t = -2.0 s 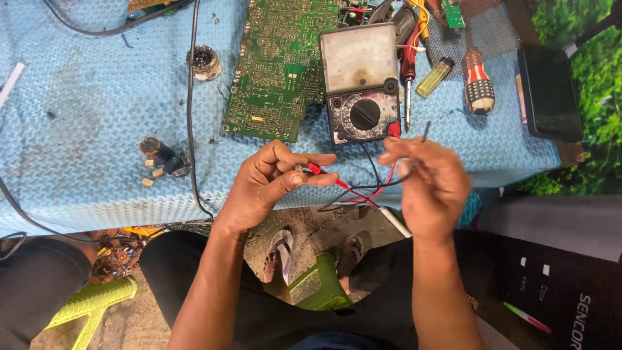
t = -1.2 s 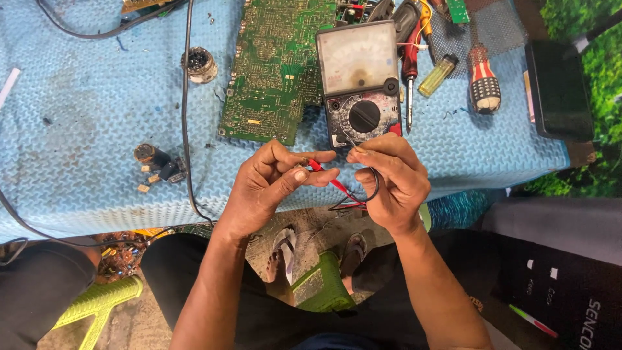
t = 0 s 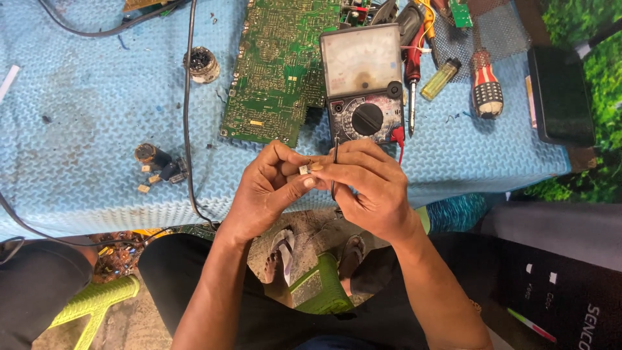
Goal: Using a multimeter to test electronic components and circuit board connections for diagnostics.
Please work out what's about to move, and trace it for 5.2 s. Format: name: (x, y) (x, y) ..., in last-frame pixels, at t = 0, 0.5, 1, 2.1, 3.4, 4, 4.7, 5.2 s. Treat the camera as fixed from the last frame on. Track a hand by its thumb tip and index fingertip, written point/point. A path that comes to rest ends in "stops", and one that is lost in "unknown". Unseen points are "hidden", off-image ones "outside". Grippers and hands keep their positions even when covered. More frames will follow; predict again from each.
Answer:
red multimeter probe: (327, 176) (321, 171) (341, 186) hidden (323, 169) stops
black multimeter test lead: (335, 160) (348, 161) (335, 160) (331, 165) (352, 175) (344, 181) (346, 170) (345, 187)
small beige component: (304, 169) (308, 168) (309, 170) (306, 174) (292, 158) (297, 152) stops
left hand: (320, 179)/(310, 160) (307, 168)/(305, 166) (307, 171)/(305, 170) (297, 164)/(306, 181) (278, 154)/(295, 161) (281, 155)/(301, 151) (288, 151)/(306, 147) (287, 153)/(304, 150)
right hand: (326, 169)/(316, 173) (323, 173)/(326, 172) (325, 170)/(317, 172) (329, 175)/(312, 181) (333, 179)/(333, 186) (327, 182)/(328, 189) (328, 178)/(329, 180) (329, 182)/(334, 173)

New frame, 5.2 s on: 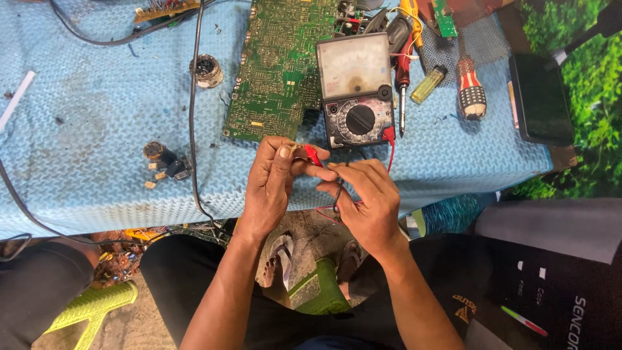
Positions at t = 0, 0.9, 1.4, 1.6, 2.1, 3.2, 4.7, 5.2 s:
red multimeter probe: (318, 161) (312, 160) (310, 155) (310, 153) (308, 152) (308, 153) (312, 162) (315, 163)
black multimeter test lead: (340, 182) (329, 177) (319, 181) (318, 180) (316, 181) (315, 182) (338, 168) (330, 153)
right hand: (325, 177)/(329, 169) (322, 183)/(324, 175) (310, 172)/(309, 167) (307, 171)/(307, 166) (304, 169)/(303, 165) (304, 168)/(302, 163) (337, 173)/(336, 150) (325, 169)/(324, 151)

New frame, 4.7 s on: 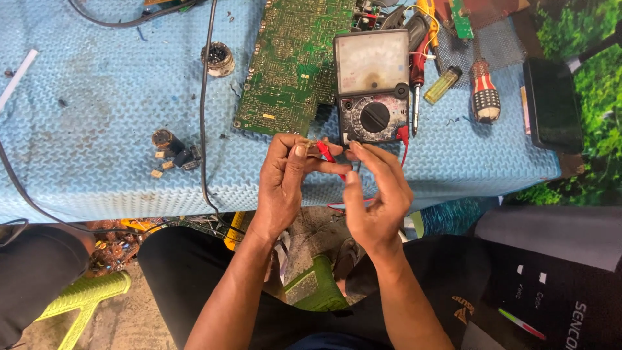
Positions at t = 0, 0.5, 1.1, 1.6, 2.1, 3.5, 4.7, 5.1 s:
red multimeter probe: (329, 157) (332, 159) (362, 161) (356, 158) (357, 156) (353, 159) (355, 171) (356, 170)
black multimeter test lead: (356, 165) (345, 149) (340, 158) (336, 154) (337, 155) (335, 157) (337, 172) (337, 172)
small beige component: (310, 144) (311, 145) (313, 145) (326, 152) stops
left hand: (305, 144)/(317, 140) (304, 146)/(320, 143) (310, 146)/(313, 144) (325, 160)/(321, 148) (327, 163)/(324, 153) (334, 164)/(329, 155) (330, 160)/(327, 153) (330, 160)/(327, 153)
right hand: (355, 170)/(354, 147) (340, 165)/(342, 147) (352, 168)/(356, 157) (345, 165)/(350, 154) (350, 163)/(355, 153) (344, 167)/(345, 158) (357, 180)/(354, 166) (358, 180)/(355, 166)

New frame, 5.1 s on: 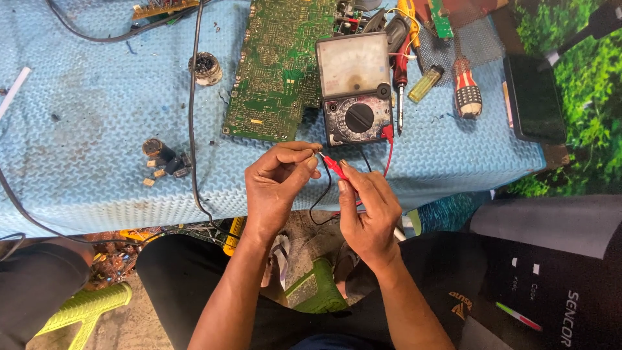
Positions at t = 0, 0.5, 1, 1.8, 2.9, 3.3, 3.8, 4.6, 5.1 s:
red multimeter probe: (339, 170) (339, 171) (333, 168) (388, 139) (387, 143) stops
black multimeter test lead: (328, 173) (327, 173) (323, 172) (368, 182) stops
small beige component: (315, 155) (315, 155) (313, 153) hidden (243, 150) stops
left hand: (315, 161)/(311, 155) (314, 162)/(311, 156) (312, 161)/(309, 154) (246, 151)/(247, 150) unknown
right hand: (342, 179)/(338, 166) (342, 179)/(338, 164) (336, 180)/(332, 175) (376, 135)/(384, 130) (377, 146)/(384, 138) (372, 147)/(377, 140) (374, 150)/(378, 143) (372, 146)/(380, 135) (372, 149)/(382, 137)

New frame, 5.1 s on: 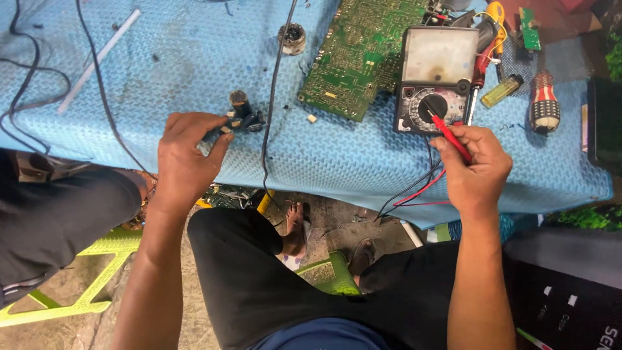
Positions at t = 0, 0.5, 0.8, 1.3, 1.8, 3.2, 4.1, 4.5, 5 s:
red multimeter probe: (451, 138) (452, 138) (452, 142) (455, 145) (414, 146) (413, 149) (412, 151) (419, 151) (421, 156)
black multimeter test lead: (425, 177) (425, 177) (425, 177) (425, 177) (384, 180) (384, 181) (385, 181) (392, 158) (389, 157)
small beige component: (225, 129) (214, 130) (275, 130) (375, 130) (377, 135) (383, 144) (383, 146) (382, 144) (382, 141)
left hand: (230, 135)/(226, 120) (217, 130)/(213, 123) (330, 157)/(329, 147) (384, 138)/(383, 117) (383, 141)/(388, 118) (389, 150)/(392, 128) stops
right hand: (437, 140)/(451, 130) (435, 142)/(451, 135) (438, 143)/(448, 136) (444, 143)/(450, 140) (405, 145)/(409, 143) (405, 149)/(407, 146) (400, 151)/(406, 148) (407, 147)/(412, 147) (408, 152)/(414, 150)

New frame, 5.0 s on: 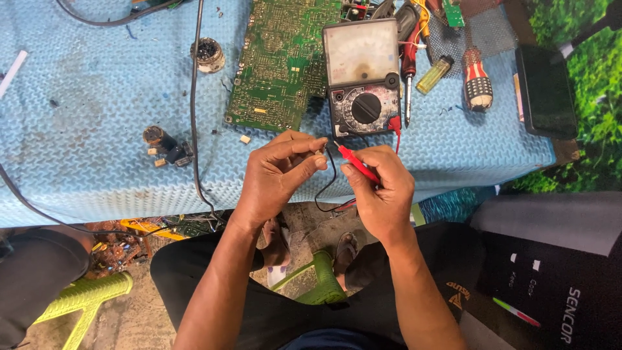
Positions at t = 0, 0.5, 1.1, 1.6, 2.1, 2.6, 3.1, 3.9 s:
red multimeter probe: (358, 164) (354, 165) (349, 165) (349, 165) (362, 162) (345, 167) (351, 164) (363, 163)
black multimeter test lead: (332, 165) (331, 168) (331, 168) (331, 168) (330, 169) (322, 175) (326, 173) (338, 163)
right hand: (344, 163)/(349, 160) (358, 168)/(355, 159) (352, 169)/(349, 160) (351, 168)/(350, 161) (361, 166)/(360, 162) (332, 162)/(329, 158) (331, 167)/(329, 157) (342, 161)/(339, 148)

